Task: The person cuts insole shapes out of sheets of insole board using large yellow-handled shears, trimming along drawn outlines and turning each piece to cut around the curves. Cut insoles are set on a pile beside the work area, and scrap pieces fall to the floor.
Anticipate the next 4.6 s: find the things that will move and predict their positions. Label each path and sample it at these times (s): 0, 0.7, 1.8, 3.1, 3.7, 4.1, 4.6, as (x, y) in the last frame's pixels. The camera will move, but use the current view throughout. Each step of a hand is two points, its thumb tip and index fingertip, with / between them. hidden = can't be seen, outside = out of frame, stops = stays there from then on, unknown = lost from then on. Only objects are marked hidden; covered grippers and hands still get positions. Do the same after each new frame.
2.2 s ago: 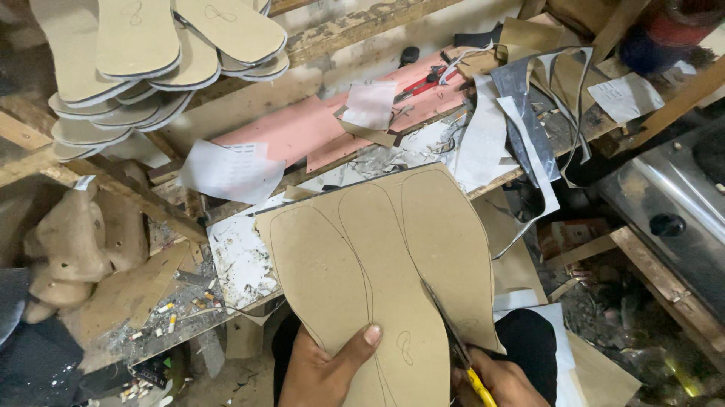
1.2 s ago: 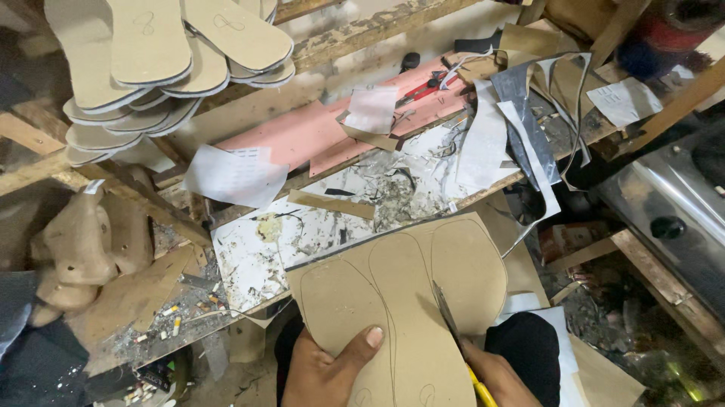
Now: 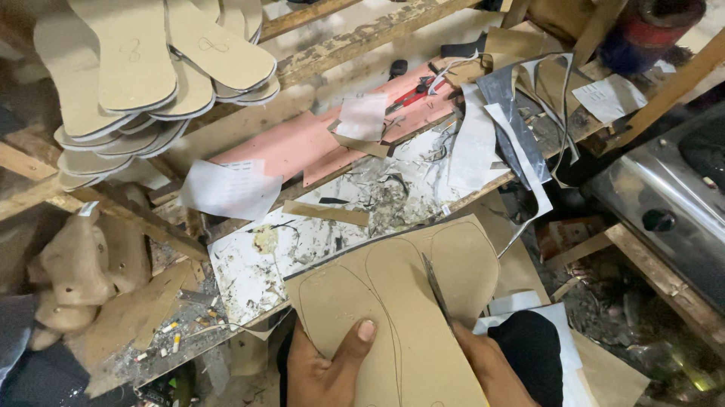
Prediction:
yellow-handled shears: (442, 305) (452, 322) (492, 301) (496, 304) (459, 317) (467, 305) (480, 301)
tan insole board with drawn outline: (374, 322) (382, 330) (378, 322) (255, 296) (245, 212) (277, 224) (297, 219)
tan insole board offcut: (467, 266) (471, 266) (499, 246) hidden hidden hidden hidden
left hand: (368, 319)/(345, 281) (375, 324)/(351, 280) (367, 306)/(353, 256) (380, 296)/(377, 227) (380, 226)/(361, 197) (415, 243)/(388, 221) (433, 247)/(400, 216)
right hand: (437, 358)/(421, 320) (440, 336)/(425, 308) (478, 329)/(485, 311) (489, 336)/(489, 328) (429, 337)/(436, 326) (436, 321)/(426, 300) (450, 314)/(449, 316)

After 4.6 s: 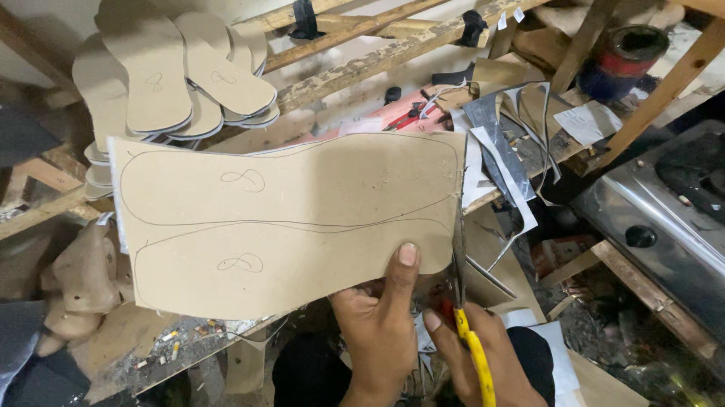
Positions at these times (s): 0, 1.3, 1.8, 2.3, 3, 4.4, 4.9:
yellow-handled shears: (460, 308) (471, 317) (479, 330) (487, 338) (480, 353) (449, 309) (428, 308)
tan insole board with drawn outline: (289, 226) (334, 151) (375, 154) (406, 178) (416, 224) (412, 308) (399, 315)
left hand: (407, 251)/(381, 225) (408, 253)/(410, 241) (404, 265)/(405, 249) (427, 293)/(433, 264) (413, 276)/(405, 235) (412, 299)/(407, 283) (389, 281)/(382, 268)
right hand: (431, 319)/(431, 322) (444, 338)/(450, 327) (466, 352)/(474, 350) (476, 358)/(476, 341) (471, 377)/(460, 354) (445, 371)/(433, 336) (439, 371)/(426, 345)

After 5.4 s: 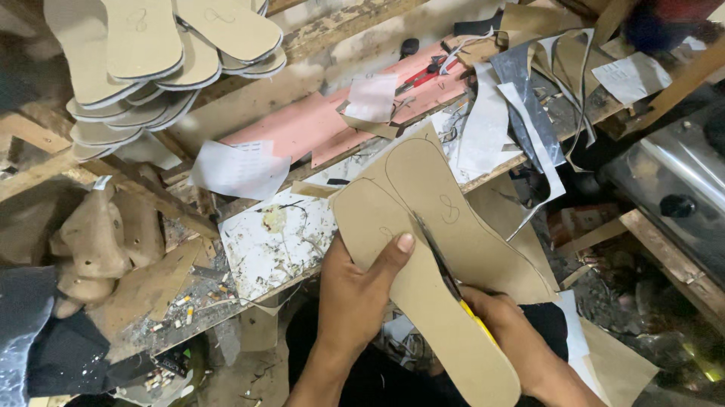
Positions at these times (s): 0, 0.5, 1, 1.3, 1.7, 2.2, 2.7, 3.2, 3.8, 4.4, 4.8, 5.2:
yellow-handled shears: (458, 296) (479, 301) (483, 305) (488, 308) (497, 313) (514, 320) (536, 332) (544, 322) (493, 301) (498, 299) (483, 284) (470, 281)
tan insole board with drawn outline: (421, 288) (431, 288) (442, 312) (444, 315) (449, 329) (442, 339) (401, 346) (370, 342) (337, 253) (325, 216) (329, 172) (329, 171)
rough-cut tan insole piece marked 8: hidden hidden hidden hidden (527, 250) (545, 269) (537, 286) (525, 274) (531, 276) (531, 276) (531, 276) hidden
left hand: (407, 239)/(399, 221) (426, 240)/(418, 220) (439, 237)/(442, 225) (432, 232)/(437, 222) (451, 251)/(456, 249) (470, 272)/(472, 269) (465, 291)/(467, 286) (445, 280)/(446, 260) (449, 240)/(448, 233) (445, 238)/(444, 230) (420, 221)/(422, 217) (406, 221)/(409, 214)
right hand: (444, 336)/(429, 309) (463, 316)/(464, 310) (465, 326)/(457, 295) (474, 331)/(466, 307) (478, 337)/(468, 309) (491, 341)/(481, 294) (524, 360)/(523, 340) (540, 345)/(544, 337) (462, 310)/(455, 296) (471, 313)/(467, 294) (464, 300)/(469, 300) (453, 299)/(463, 307)

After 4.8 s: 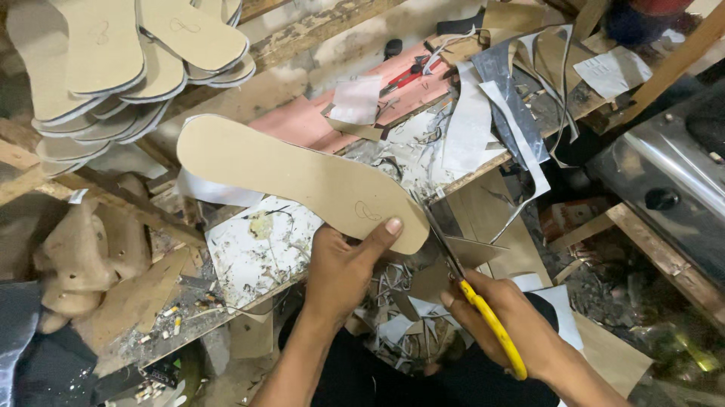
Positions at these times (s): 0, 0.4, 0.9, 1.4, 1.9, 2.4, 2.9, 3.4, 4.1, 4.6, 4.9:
yellow-handled shears: (463, 285) (452, 281) (467, 304) (454, 296) (442, 312) (469, 292) (448, 321) (464, 324) (458, 323) (443, 335) (445, 336)
tan insole board with drawn outline: (304, 179) (305, 177) (371, 263) (376, 319) (366, 336) (349, 249) (372, 294) (373, 305) (342, 241) (344, 280) (323, 276)
left hand: (396, 224)/(399, 220) (383, 225)/(387, 218) (349, 229)/(364, 214) (373, 280)/(380, 271) (377, 305)/(379, 288) (291, 254)/(279, 245) (349, 270)/(368, 259) (300, 243)/(367, 220) (381, 284)/(371, 258) (381, 293)/(373, 274) (373, 287)/(359, 265)
right hand: (444, 301)/(450, 301) (436, 300)/(446, 308) (428, 303)/(435, 300) (471, 325)/(474, 263) (463, 352)/(456, 296) (461, 331)/(477, 290) (422, 334)/(428, 309) (427, 342)/(433, 323) (450, 353)/(461, 308) (459, 341)/(457, 315) (456, 344)/(453, 318)

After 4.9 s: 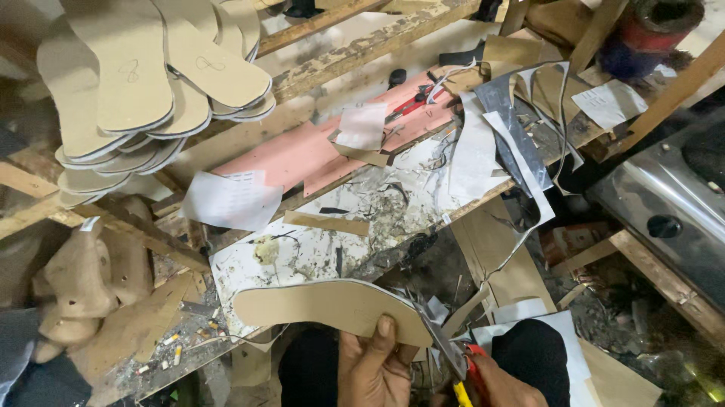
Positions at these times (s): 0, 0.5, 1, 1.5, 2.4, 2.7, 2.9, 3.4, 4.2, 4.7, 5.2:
yellow-handled shears: (455, 367) (451, 371) (457, 332) (461, 285) (427, 306) (454, 293) (462, 287) (478, 276) (439, 318) (458, 319) (479, 321)
tan insole board with drawn outline: (334, 308) (326, 290) (377, 282) (384, 311) (396, 322) (359, 284) (338, 162) (278, 137) (154, 84) stops
left hand: (386, 319)/(370, 295) (390, 337)/(376, 308) (404, 334)/(397, 315) (374, 266)/(387, 264) (383, 295)/(387, 274) (341, 261)/(328, 243) (326, 267)/(296, 230) (213, 110)/(168, 85) (396, 226)/(395, 207) stops
right hand: (467, 377)/(463, 348) (469, 375)/(464, 350) (439, 362)/(442, 336) (433, 311)/(438, 296) (415, 356)/(435, 301) (438, 326)/(461, 305) (450, 320)/(458, 301) (467, 299)/(471, 299) (434, 327)/(442, 304) (398, 311)/(416, 320) (467, 340)/(466, 338)

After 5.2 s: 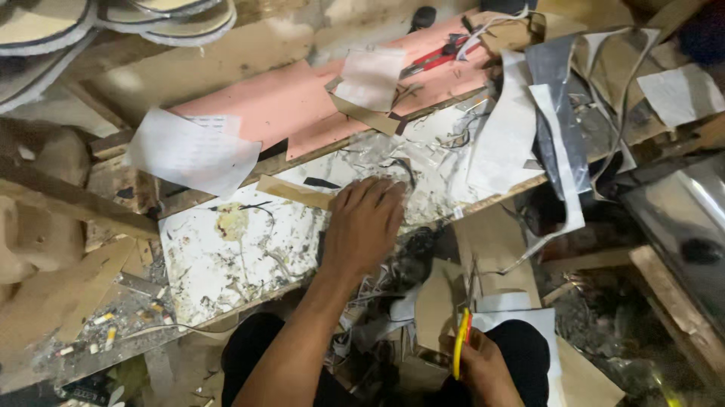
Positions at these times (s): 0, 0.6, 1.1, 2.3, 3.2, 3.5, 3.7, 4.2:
yellow-handled shears: (466, 317) (450, 336) (410, 387) (486, 347) outside outside outside outside
rough-cut tan insole piece marked 8: (436, 308) (403, 275) (294, 227) (393, 311) (302, 254) (299, 259) (308, 265) (303, 267)
left hand: (400, 206)/(400, 187) (394, 339)/(397, 316) (337, 289)/(330, 252) (407, 358)/(403, 316) (387, 381)/(351, 311) (390, 390)/(350, 320) (393, 392)/(355, 317) (387, 383)/(354, 323)
right hand: (450, 336)/(449, 330) (436, 357)/(446, 322) (414, 374)/(390, 353) (439, 379)/(439, 351) outside/(422, 374) outside/(430, 377) outside/(422, 385) outside

